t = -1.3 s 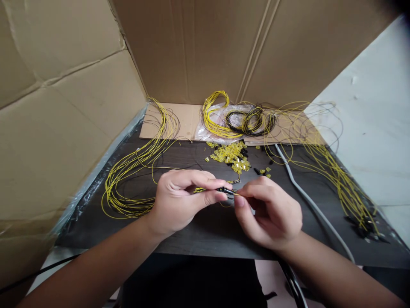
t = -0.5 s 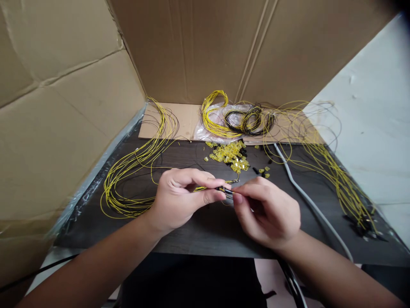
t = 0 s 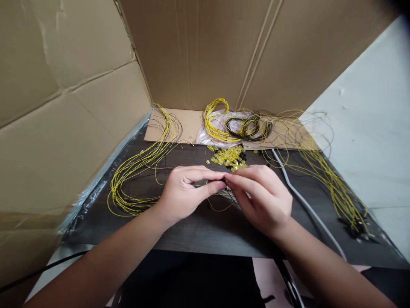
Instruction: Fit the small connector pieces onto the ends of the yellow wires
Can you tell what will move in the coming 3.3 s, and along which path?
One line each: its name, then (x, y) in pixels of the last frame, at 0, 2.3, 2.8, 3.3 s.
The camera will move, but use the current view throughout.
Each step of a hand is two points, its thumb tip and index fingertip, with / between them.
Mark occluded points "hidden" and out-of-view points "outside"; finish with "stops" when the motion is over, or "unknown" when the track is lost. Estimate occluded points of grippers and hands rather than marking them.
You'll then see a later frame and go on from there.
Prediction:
thin yellow wire: (221, 195) (298, 122) (289, 157) (227, 156)
left hand: (225, 186)/(230, 179) (202, 174)/(208, 171) (211, 175)/(218, 175) (215, 172)/(220, 169)

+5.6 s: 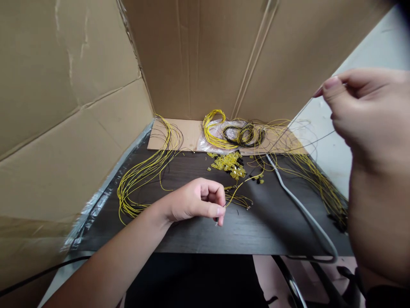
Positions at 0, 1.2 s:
thin yellow wire: (249, 179) (337, 161)
left hand: (227, 215)/(219, 209) (353, 129)/(342, 135)
right hand: (328, 84)/(316, 92) (335, 210)/(351, 233)

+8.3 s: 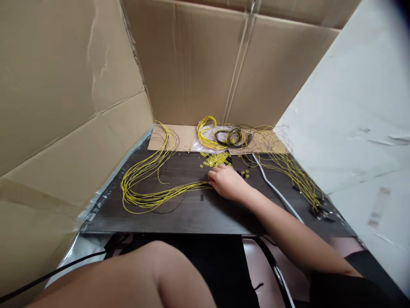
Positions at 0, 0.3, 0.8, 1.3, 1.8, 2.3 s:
right hand: (210, 182)/(212, 181) (215, 175)/(215, 175) (220, 181)/(220, 183) (215, 175)/(215, 178) (219, 167)/(218, 172) (217, 170)/(214, 168)

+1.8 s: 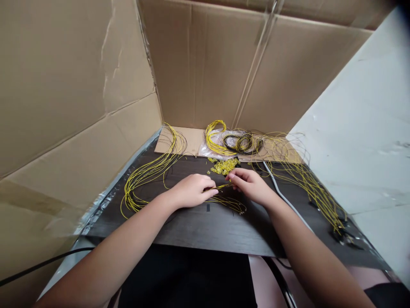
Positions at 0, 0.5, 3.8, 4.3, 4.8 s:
thin yellow wire: (220, 187) (222, 183) (228, 173) (231, 186) (237, 211)
left hand: (217, 192)/(213, 195) (221, 186)/(216, 192) (215, 176)/(212, 182) (186, 166)/(187, 167) (171, 161)/(163, 162)

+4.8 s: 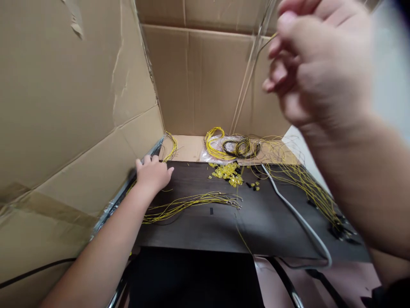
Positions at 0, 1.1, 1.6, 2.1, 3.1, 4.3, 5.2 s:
thin yellow wire: (237, 210) (207, 171) (221, 190) (235, 207) (204, 161) (246, 131) (200, 193)
right hand: (275, 28)/(263, 28) (234, 188)/(227, 200) unknown

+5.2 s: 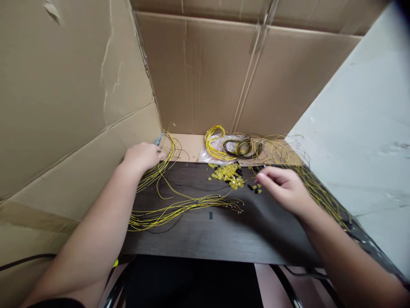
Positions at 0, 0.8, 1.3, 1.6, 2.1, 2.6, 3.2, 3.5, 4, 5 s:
thin yellow wire: (199, 198) (221, 185) (222, 186) (225, 189) (224, 183) (227, 186) (227, 186) (228, 184) (230, 187) (226, 192)
left hand: (167, 153)/(161, 156) (218, 187)/(215, 191) (223, 192)/(224, 180) (224, 193)/(228, 188) (217, 187)/(219, 189) (220, 189)/(221, 191) (220, 187)/(221, 191) (219, 187)/(220, 189) (222, 193)/(223, 194) (221, 195)/(221, 198)
right hand: (258, 177)/(259, 185) (227, 188)/(227, 191) (229, 189)/(228, 191) (227, 193)/(227, 195) (252, 176)/(244, 172) (234, 193)/(233, 182) (235, 191)/(234, 189) (239, 187)/(238, 187) (238, 189)/(237, 189) (231, 196)/(230, 195)

